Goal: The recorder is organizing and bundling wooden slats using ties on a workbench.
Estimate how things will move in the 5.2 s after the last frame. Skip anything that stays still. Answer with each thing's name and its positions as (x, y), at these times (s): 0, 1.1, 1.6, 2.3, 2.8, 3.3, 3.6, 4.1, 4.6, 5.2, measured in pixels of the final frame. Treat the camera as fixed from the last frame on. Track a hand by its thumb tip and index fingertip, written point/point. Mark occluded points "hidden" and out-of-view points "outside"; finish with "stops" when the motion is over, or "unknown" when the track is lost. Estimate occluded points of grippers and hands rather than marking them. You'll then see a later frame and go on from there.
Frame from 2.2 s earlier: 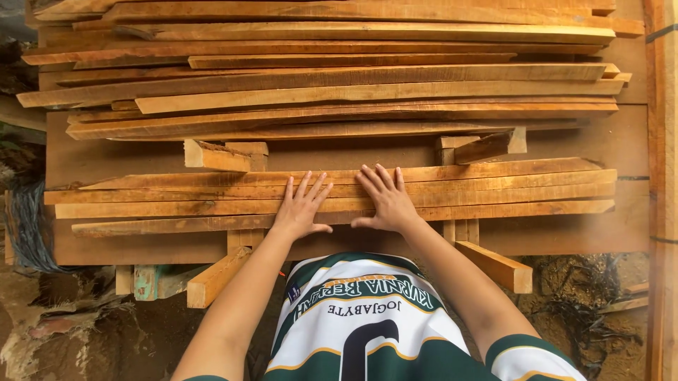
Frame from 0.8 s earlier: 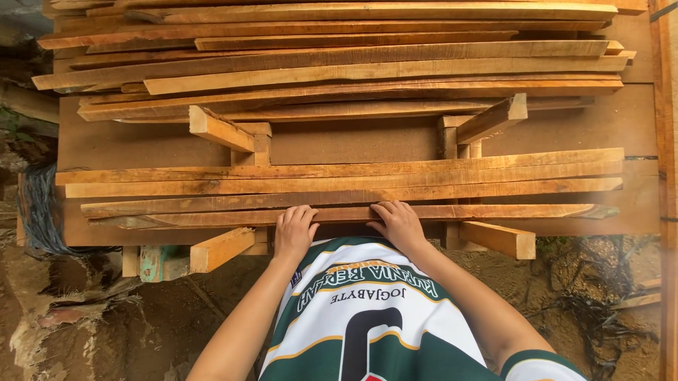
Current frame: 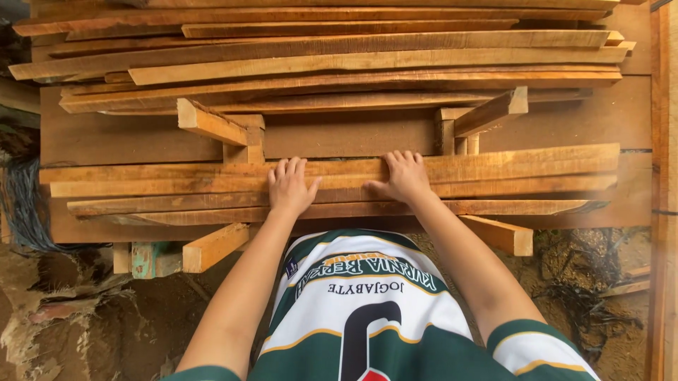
long golden wooden slat: (332, 167) (332, 169) (330, 166) (328, 162) (328, 147) stops
pale yellow wooden slat: (336, 182) (336, 183) (335, 182) (333, 180) (332, 160) stops
brown-edged wooden slat: (343, 196) (343, 198) (343, 197) (341, 197) (342, 182) (342, 182) (343, 184) (345, 179) (346, 194) (348, 195)
left hand: (317, 180)/(303, 162) (321, 223)/(315, 186) (320, 222)/(316, 186) (320, 223)/(317, 186) (322, 223)/(316, 186) (320, 196)/(311, 179) (315, 195)/(311, 176) (321, 190)/(310, 178) (325, 205)/(311, 188) (326, 202)/(309, 193)
right hand: (367, 183)/(384, 157) (362, 210)/(369, 162) (362, 205)/(365, 161) (359, 204)/(359, 166) (361, 186)/(361, 154) (365, 189)/(369, 170) (365, 190)/(372, 173) (365, 188)/(374, 174) (364, 197)/(373, 188) (365, 201)/(376, 184)

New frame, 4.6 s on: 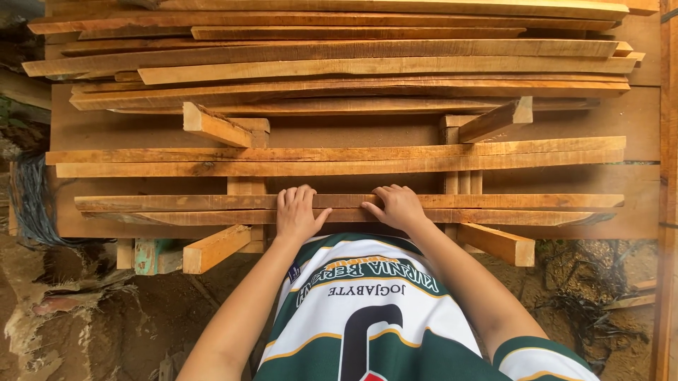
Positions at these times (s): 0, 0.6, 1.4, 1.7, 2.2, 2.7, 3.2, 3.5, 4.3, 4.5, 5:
pale yellow wooden slat: (340, 167) (340, 167) (340, 167) (340, 167) (340, 167) (340, 167) (340, 167) (340, 167) (335, 180) stops
left hand: (327, 211)/(314, 194) (328, 208)/(311, 199) (332, 221)/(314, 195) (322, 227)/(312, 194) (336, 221)/(316, 188) (329, 209)/(316, 198) (328, 208)/(319, 193) (323, 203)/(315, 192) (322, 192)/(307, 175) (319, 191)/(306, 179) (321, 193)/(311, 174)
right hand: (366, 204)/(376, 195) (367, 208)/(378, 191) (360, 210)/(377, 198) (354, 211)/(376, 199) (363, 194)/(373, 172) (369, 203)/(386, 198) (368, 208)/(377, 190) (366, 198)/(374, 181) (377, 187)/(389, 173) (371, 187)/(383, 178) (371, 190)/(378, 172)

